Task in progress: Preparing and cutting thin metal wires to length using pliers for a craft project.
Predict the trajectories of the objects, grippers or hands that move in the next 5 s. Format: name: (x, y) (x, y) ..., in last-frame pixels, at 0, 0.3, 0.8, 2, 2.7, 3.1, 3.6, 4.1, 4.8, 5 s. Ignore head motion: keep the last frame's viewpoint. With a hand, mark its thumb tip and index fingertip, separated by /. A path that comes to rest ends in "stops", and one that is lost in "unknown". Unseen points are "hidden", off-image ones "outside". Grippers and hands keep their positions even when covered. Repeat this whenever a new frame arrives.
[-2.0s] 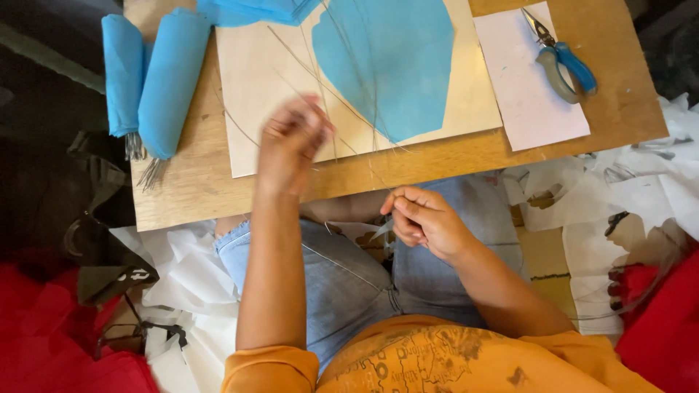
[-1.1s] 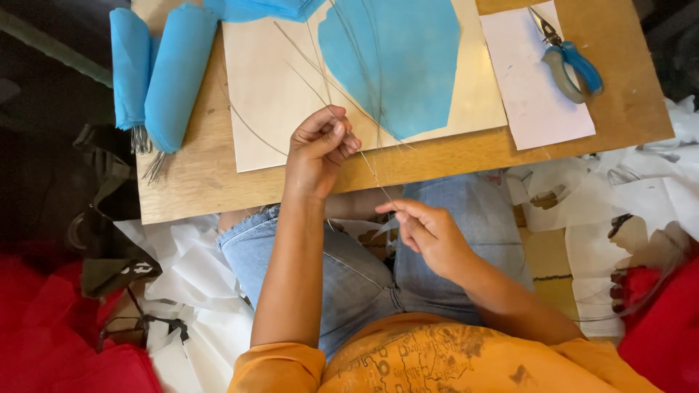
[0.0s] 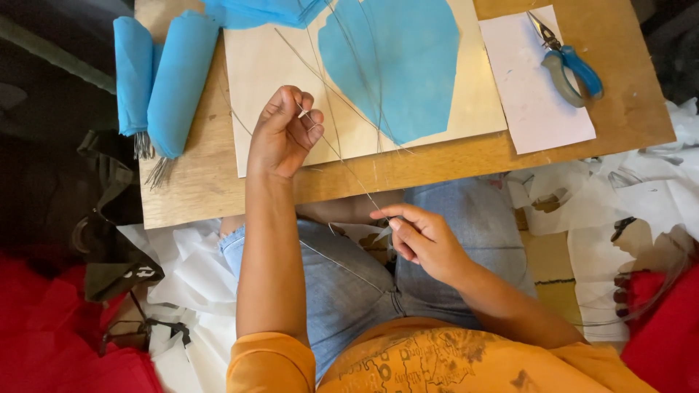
long thin metal wire: (369, 196) (369, 197) (467, 155) (428, 160) (429, 166) (415, 178) (416, 183) (414, 185) (417, 188) (420, 187)
thin cut metal wire: (329, 103) (329, 103) (329, 103) (334, 116) (337, 146) (336, 116) (336, 116) (332, 127) (325, 127) (321, 125)
left hand: (282, 91)/(295, 100) (284, 85)/(296, 97) (295, 102)/(292, 93) (340, 166)/(342, 178) (387, 233)/(384, 229) (399, 203)/(393, 198) (387, 192)/(379, 182) (376, 188)/(372, 177) (363, 179)/(362, 171) (351, 168)/(351, 160)
right hand: (395, 222)/(375, 212) (394, 222)/(374, 213) (471, 177)/(456, 171) (437, 190)/(428, 183) (440, 196)/(431, 191) (410, 216)/(411, 210) (404, 219)/(402, 211) (406, 224)/(403, 218) (408, 231)/(407, 225) (408, 233)/(407, 227)

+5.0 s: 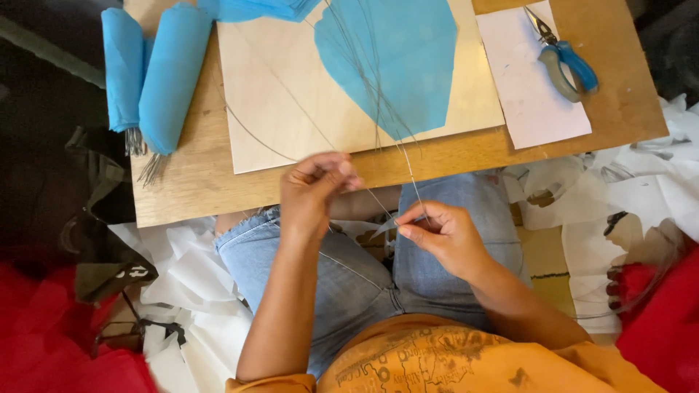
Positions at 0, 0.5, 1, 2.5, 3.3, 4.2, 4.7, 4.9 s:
long thin metal wire: (414, 183) (389, 200) (399, 210) (381, 216) (379, 216) (405, 208) (405, 190) (400, 186)
thin cut metal wire: (311, 121) (352, 155) (373, 187) (368, 194) (365, 194) (397, 189) (390, 164) (385, 157)
left hand: (344, 165)/(343, 156) (362, 172)/(361, 163) (361, 156)/(348, 128) (352, 170)/(363, 168) (352, 174)/(363, 173) (393, 178)/(403, 178) (401, 182)/(403, 171) (396, 177)/(398, 170)
right hand: (403, 231)/(402, 224) (408, 226)/(398, 231) (411, 242)/(419, 255) (415, 258)/(414, 270) (410, 280)/(410, 272) (377, 163)/(374, 153) (370, 117)/(369, 113) (364, 113)/(364, 111)

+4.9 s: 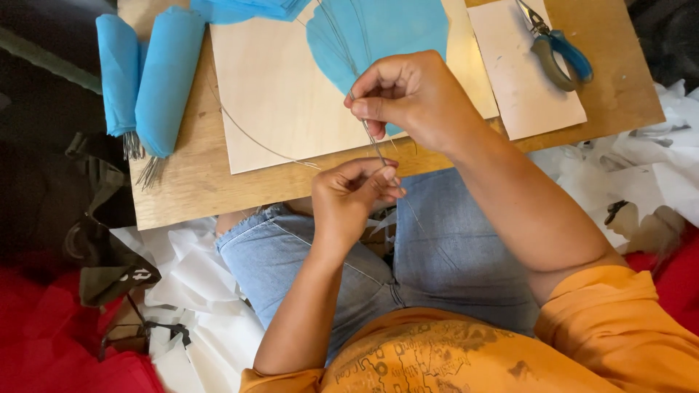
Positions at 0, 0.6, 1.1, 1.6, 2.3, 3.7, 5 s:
long thin metal wire: (393, 181) (378, 177) (376, 179) (373, 182) (392, 192) (388, 197) (381, 195)
thin cut metal wire: (378, 153) (347, 139) (343, 139) (343, 137) (374, 136) (341, 135) (334, 126)
left hand: (389, 172)/(392, 166) (365, 153)/(366, 147) (357, 149)/(359, 144) (357, 148)/(359, 143) (401, 208)/(399, 202) (376, 172)/(376, 174) (368, 170)/(368, 171)
right hand: (355, 110)/(354, 107) (398, 205)/(390, 189) (393, 200)/(385, 189) (386, 203)/(379, 195) (393, 187)/(390, 177) (404, 211)/(398, 207) (396, 210)/(392, 202)

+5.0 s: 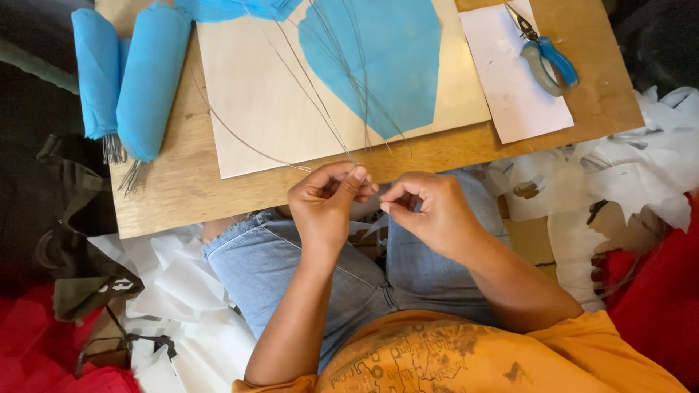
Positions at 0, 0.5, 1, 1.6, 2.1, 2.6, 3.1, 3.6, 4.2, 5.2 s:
long thin metal wire: (375, 193) (376, 192) (371, 190) (380, 171) (376, 170) (384, 185) (385, 192) (383, 193) (387, 190) (397, 198)
thin cut metal wire: (328, 122) (326, 117) (315, 108) (351, 118) (343, 121) (324, 123) (320, 126) (299, 131) (293, 124) (294, 123)
left hand: (362, 168)/(362, 169) (361, 168)/(361, 169) (355, 165)/(355, 163) (374, 183)/(367, 167) (397, 192)/(393, 185) (380, 182)/(377, 179) (376, 182)/(373, 179) (376, 187)/(374, 185) (382, 186)/(378, 186) (395, 192)/(391, 193)
right hand: (389, 209)/(385, 201) (388, 208)/(386, 200) (385, 207)/(381, 199) (384, 179)/(381, 167) (379, 177)/(373, 165) (400, 197)/(395, 186) (392, 200)/(392, 198) (391, 200)/(390, 195) (393, 196)/(393, 191) (407, 207)/(407, 200)

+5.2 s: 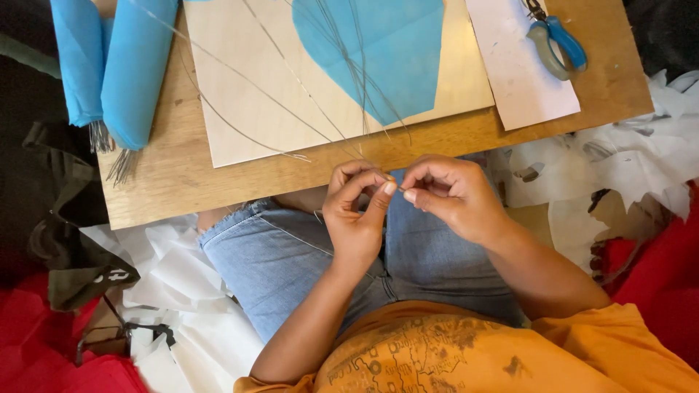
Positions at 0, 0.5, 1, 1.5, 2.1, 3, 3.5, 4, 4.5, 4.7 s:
needle-nose pliers with blue and grey handles: (548, 29) (548, 29) (548, 29) (548, 29) (548, 29) (548, 29) (548, 29) (545, 25) (587, 60) (541, 203)
long thin metal wire: (398, 188) (393, 246) (392, 276) (397, 277) (409, 258) (416, 268) (416, 271) (413, 269) (412, 262) (418, 245)
left hand: (396, 181)/(391, 182) (393, 267)/(392, 259) (386, 281)/(388, 289) (397, 281)/(398, 283) (403, 264)/(410, 264) (406, 275)/(414, 275) (404, 282)/(412, 281) (400, 278)/(409, 279) (401, 265)/(410, 266) (404, 253)/(415, 254)
right hand: (407, 197)/(408, 190) (400, 235)/(400, 233) (400, 276)/(400, 282) (405, 278)/(407, 279) (416, 255)/(416, 256) (422, 260)/(421, 263) (441, 201)/(433, 197) (532, 54)/(555, 46) (607, 83)/(605, 83) (574, 243)/(555, 241)

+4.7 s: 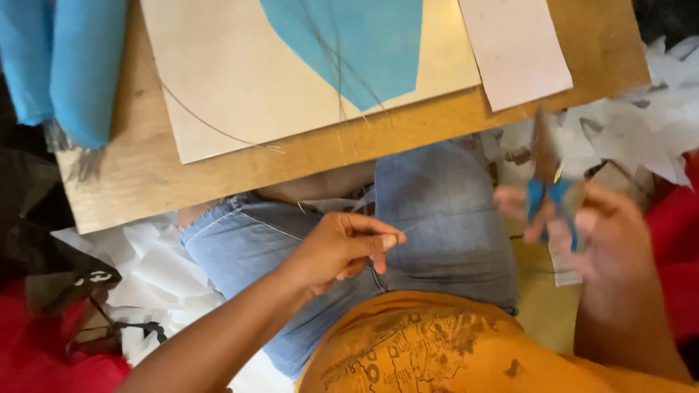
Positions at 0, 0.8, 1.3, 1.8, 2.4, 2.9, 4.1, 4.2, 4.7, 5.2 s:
needle-nose pliers with blue and grey handles: (548, 188) (430, 245) (431, 248) (446, 255) (445, 254) (456, 258) (449, 254) (451, 253) (463, 253) (459, 256)
long thin metal wire: (405, 231) (416, 236) (421, 241) (446, 251) (448, 253) (446, 250) (442, 245) (443, 244) (437, 247) (438, 251)
left hand: (391, 241)/(402, 240) (405, 240)/(413, 232) (407, 246)/(416, 244) (431, 260)/(440, 258) (434, 266)/(443, 269) (433, 260)/(445, 267) (427, 256)/(438, 263) (429, 256)/(441, 262) (424, 260)/(432, 267) (422, 260)/(428, 271)
right hand: (577, 227)/(555, 224) (449, 266)/(425, 269) (450, 270)/(445, 275) (456, 278)/(449, 266) (449, 272)/(449, 233) (473, 279)/(462, 237) (472, 272)/(453, 249) (474, 273)/(454, 253) (482, 274)/(472, 240) (464, 266)/(462, 235)

